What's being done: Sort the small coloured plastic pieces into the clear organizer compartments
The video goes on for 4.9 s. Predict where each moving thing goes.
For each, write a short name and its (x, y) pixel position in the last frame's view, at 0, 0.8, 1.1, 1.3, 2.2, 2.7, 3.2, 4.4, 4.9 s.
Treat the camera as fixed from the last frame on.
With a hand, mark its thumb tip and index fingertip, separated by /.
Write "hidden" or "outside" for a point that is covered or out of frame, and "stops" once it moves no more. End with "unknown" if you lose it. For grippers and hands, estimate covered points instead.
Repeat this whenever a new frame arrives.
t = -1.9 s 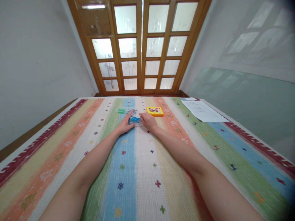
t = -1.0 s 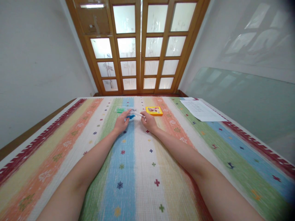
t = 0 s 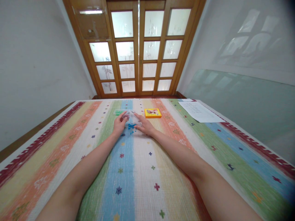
clear plastic box: (131, 118) (130, 122) (129, 121) (130, 120) (131, 118) (131, 118) (131, 118) hidden (167, 114)
left hand: (128, 118)/(127, 112) (126, 116)/(128, 115) (123, 114)/(129, 114) (128, 117)/(128, 114) (132, 119)/(129, 114) (133, 119)/(131, 115) (132, 119)/(129, 116) (137, 136)/(140, 128) (137, 131)/(138, 132)
right hand: (134, 127)/(134, 114) (133, 129)/(131, 116) (134, 126)/(131, 117) (136, 125)/(132, 119) (137, 121)/(137, 113) (137, 121)/(136, 113) (135, 123)/(135, 113) (157, 115)/(157, 110) (153, 117)/(150, 111)

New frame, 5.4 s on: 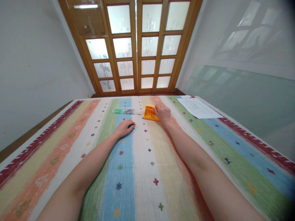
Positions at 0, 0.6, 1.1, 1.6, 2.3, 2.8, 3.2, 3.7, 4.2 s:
yellow hinged box with picture label: (151, 113) (141, 117) (135, 113) (130, 112) (134, 112) (135, 110) (135, 110) (130, 112) (133, 108)
left hand: (135, 127)/(137, 127) (133, 123)/(133, 115) (126, 115)/(125, 109) (120, 113)/(120, 108) (123, 115)/(125, 109) (124, 115)/(126, 109) (123, 114)/(123, 109) (122, 111)/(122, 109) (127, 114)/(125, 110)
right hand: (154, 108)/(155, 108) (147, 106)/(148, 108) (144, 110)/(144, 109) (139, 116)/(138, 112) (144, 112)/(143, 111) (147, 110)/(147, 109) (147, 110)/(147, 108) (138, 120)/(137, 109) (138, 118)/(139, 106)

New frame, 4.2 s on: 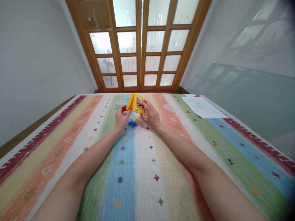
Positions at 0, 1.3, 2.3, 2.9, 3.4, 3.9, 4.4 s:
yellow hinged box with picture label: (137, 104) (134, 105) (134, 108) (134, 108) (141, 102) (154, 108) (153, 108)
left hand: (130, 110)/(128, 107) (131, 110)/(128, 104) (128, 111)/(131, 107) (130, 111)/(132, 108) (130, 109)/(132, 107) (127, 112)/(128, 111) (137, 124)/(137, 117)
right hand: (141, 114)/(143, 103) (141, 117)/(143, 104) (140, 117)/(141, 105) (142, 116)/(139, 107) (149, 109)/(146, 103) (161, 111)/(159, 106) (160, 112)/(158, 106)

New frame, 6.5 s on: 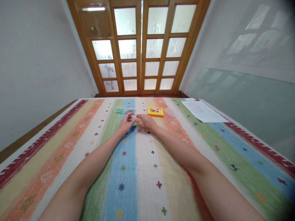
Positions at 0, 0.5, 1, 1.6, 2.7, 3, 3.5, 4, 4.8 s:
small clear plastic box: (136, 120) (138, 119) (137, 117) (135, 120) (133, 118) (134, 118) (135, 119) (153, 109) hidden
clear plastic box: (130, 111) (130, 111) (130, 111) (130, 111) (130, 111) (130, 111) (130, 111) (130, 111) (136, 115)
small dark brown plastic pieces: (131, 112) (131, 112) (131, 112) (131, 112) (131, 112) (131, 112) (131, 112) (131, 112) (136, 115)
left hand: (136, 120)/(134, 114) (137, 123)/(135, 113) (131, 122)/(133, 112) (129, 121)/(133, 114) (133, 118)/(133, 114) (132, 116)/(134, 116) (132, 116)/(134, 119) (127, 116)/(129, 116) (133, 119)/(135, 115)
right hand: (138, 122)/(136, 118) (142, 117)/(138, 114) (143, 116)/(140, 114) (141, 120)/(136, 116) (136, 122)/(134, 117) (137, 121)/(135, 117) (137, 122)/(135, 118) (154, 112)/(152, 107) (149, 114)/(147, 111)

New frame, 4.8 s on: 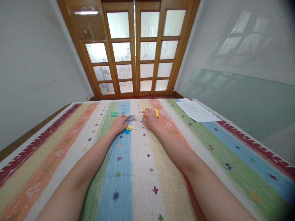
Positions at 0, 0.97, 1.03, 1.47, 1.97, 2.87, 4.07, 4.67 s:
small dark brown plastic pieces: (130, 118) (131, 122) (132, 122) (135, 121) (133, 121) (124, 121) (122, 126) (122, 126)
right hand: (144, 116)/(142, 113) (134, 123)/(132, 117) (134, 123)/(132, 117) (137, 118)/(134, 115) (137, 118)/(135, 116) (134, 122)/(130, 119) (136, 118)/(133, 116) (135, 120)/(132, 113)

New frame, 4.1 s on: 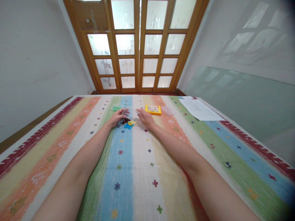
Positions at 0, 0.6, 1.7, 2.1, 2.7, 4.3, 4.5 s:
clear plastic box: (130, 113) (131, 114) (132, 114) (133, 115) stops
left hand: (125, 118)/(128, 111) (129, 117)/(130, 107) (132, 113)/(131, 107) (130, 111)/(132, 109) (133, 114)/(134, 111) (137, 117)/(135, 113) (136, 115)/(134, 112)
right hand: (138, 114)/(135, 111) (137, 116)/(135, 108) (137, 120)/(130, 114) (136, 120)/(133, 113) (136, 118)/(135, 113) (141, 111)/(138, 109) (138, 114)/(135, 110)

